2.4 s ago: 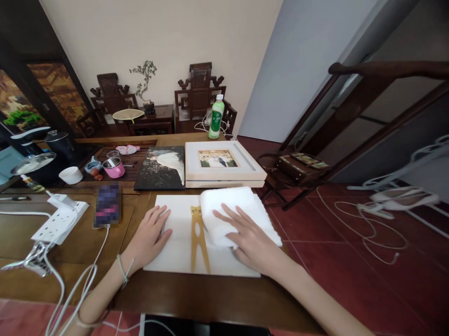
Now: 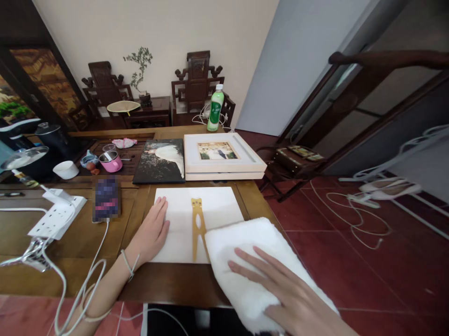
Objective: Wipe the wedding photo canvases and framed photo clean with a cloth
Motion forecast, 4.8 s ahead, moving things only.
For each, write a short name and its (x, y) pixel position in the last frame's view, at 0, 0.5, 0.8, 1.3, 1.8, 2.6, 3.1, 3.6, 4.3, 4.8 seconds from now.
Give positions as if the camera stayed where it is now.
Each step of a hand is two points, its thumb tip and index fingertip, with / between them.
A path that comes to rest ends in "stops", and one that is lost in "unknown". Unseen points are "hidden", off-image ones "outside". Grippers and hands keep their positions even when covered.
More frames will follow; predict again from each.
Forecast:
white folded cloth: (260, 271) (225, 198) (213, 233) (213, 218) (209, 252) (194, 251) (189, 194) (209, 192) (245, 240) (241, 211)
left hand: (169, 221)/(171, 201) (168, 220)/(170, 202) (168, 221)/(169, 203) (167, 222)/(169, 204) (165, 221)/(169, 203) (150, 206)/(160, 196) (168, 219)/(173, 204) stops
right hand: (278, 316)/(276, 331) (208, 213)/(199, 207) (203, 269)/(191, 267) (210, 244)/(194, 239) (213, 298)/(198, 299) (187, 301)/(176, 294) (172, 206)/(167, 204) (195, 204)/(191, 204) (249, 274)/(242, 283) (237, 231)/(231, 230)

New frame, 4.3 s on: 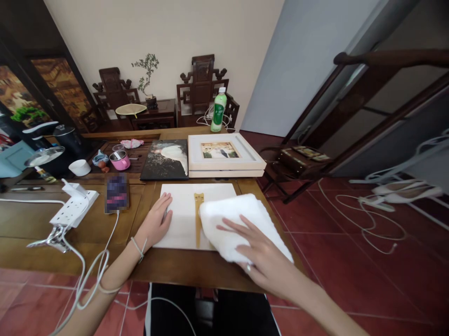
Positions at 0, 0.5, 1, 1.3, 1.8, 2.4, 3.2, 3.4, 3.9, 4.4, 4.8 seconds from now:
white folded cloth: (242, 229) (240, 204) (251, 235) (250, 240) (233, 194) (249, 240) (251, 241) (250, 237) (234, 196) (227, 198) (222, 199)
right hand: (245, 258)/(239, 266) (235, 221)/(230, 222) (255, 267)/(248, 274) (259, 270)/(254, 279) (230, 214)/(221, 215) (260, 269)/(257, 281) (255, 271)/(247, 281) (258, 266)/(246, 275) (239, 218)/(225, 221) unknown

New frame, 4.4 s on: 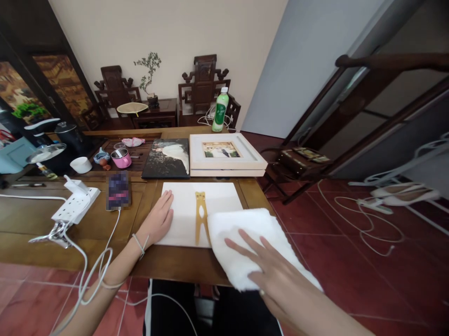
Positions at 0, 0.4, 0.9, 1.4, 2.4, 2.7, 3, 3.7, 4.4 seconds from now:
white folded cloth: (229, 196) (223, 198) (230, 241) (207, 202) (191, 222) (210, 233) (201, 193) (231, 190) (245, 218)
left hand: (173, 210)/(176, 195) (173, 210)/(176, 195) (172, 210)/(176, 195) (173, 210)/(176, 195) (164, 197)/(167, 188) (172, 205)/(177, 195) (174, 211)/(180, 198) stops

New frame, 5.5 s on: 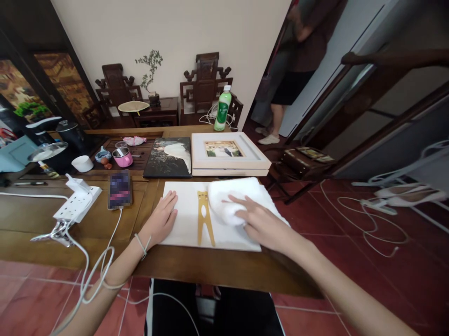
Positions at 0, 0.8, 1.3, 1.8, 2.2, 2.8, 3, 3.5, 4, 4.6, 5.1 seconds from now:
white folded cloth: (243, 203) (255, 244) (221, 198) (229, 244) (212, 194) (214, 227) (211, 200) (200, 241) (201, 193) (230, 193) (264, 248)
left hand: (177, 210)/(180, 196) (176, 209)/(180, 196) (176, 209)/(181, 196) (176, 210)/(181, 196) (176, 210)/(180, 197) (176, 210)/(180, 197) (176, 209)/(179, 196) (166, 200)/(172, 189) (177, 210)/(183, 199) stops
right hand: (251, 224)/(233, 224) (281, 279)/(253, 280) (215, 221)/(200, 215) (234, 278)/(213, 278) (206, 216)/(191, 210) (223, 256)/(200, 251) (205, 223)/(191, 215) (194, 280)/(184, 275) (199, 210)/(186, 209) (226, 192)/(215, 196) (281, 281)/(261, 289)

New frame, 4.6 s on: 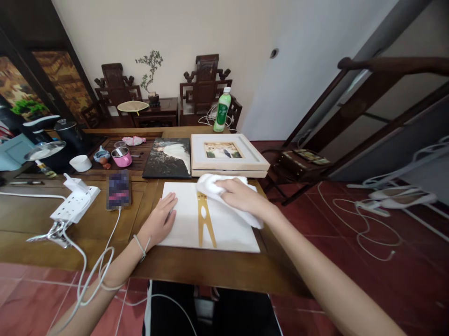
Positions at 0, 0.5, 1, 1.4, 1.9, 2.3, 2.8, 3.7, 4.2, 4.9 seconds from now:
white folded cloth: (230, 194) (263, 249) (237, 192) (255, 236) (239, 200) (239, 197) (259, 244) (236, 247) (217, 195) (223, 239)
right hand: (226, 193)/(215, 197) (280, 283)/(261, 290) (242, 213)/(226, 214) (266, 259)/(248, 264) (249, 222)/(227, 221) (246, 218)/(225, 216) (279, 281)/(252, 283) (245, 282)/(221, 283) (213, 215)/(195, 207) (225, 273)/(205, 272)

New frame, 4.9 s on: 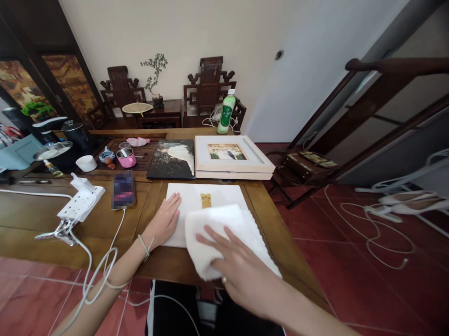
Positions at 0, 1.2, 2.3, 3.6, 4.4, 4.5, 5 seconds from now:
white folded cloth: (227, 241) (216, 212) (258, 225) (259, 244) (257, 234) (263, 250) (234, 191)
right hand: (230, 275)/(209, 273) (223, 235)/(203, 234) (268, 254)/(245, 253) (279, 279)/(257, 285) (268, 263)/(250, 270) (280, 281)/(261, 290) (226, 210)/(212, 206)

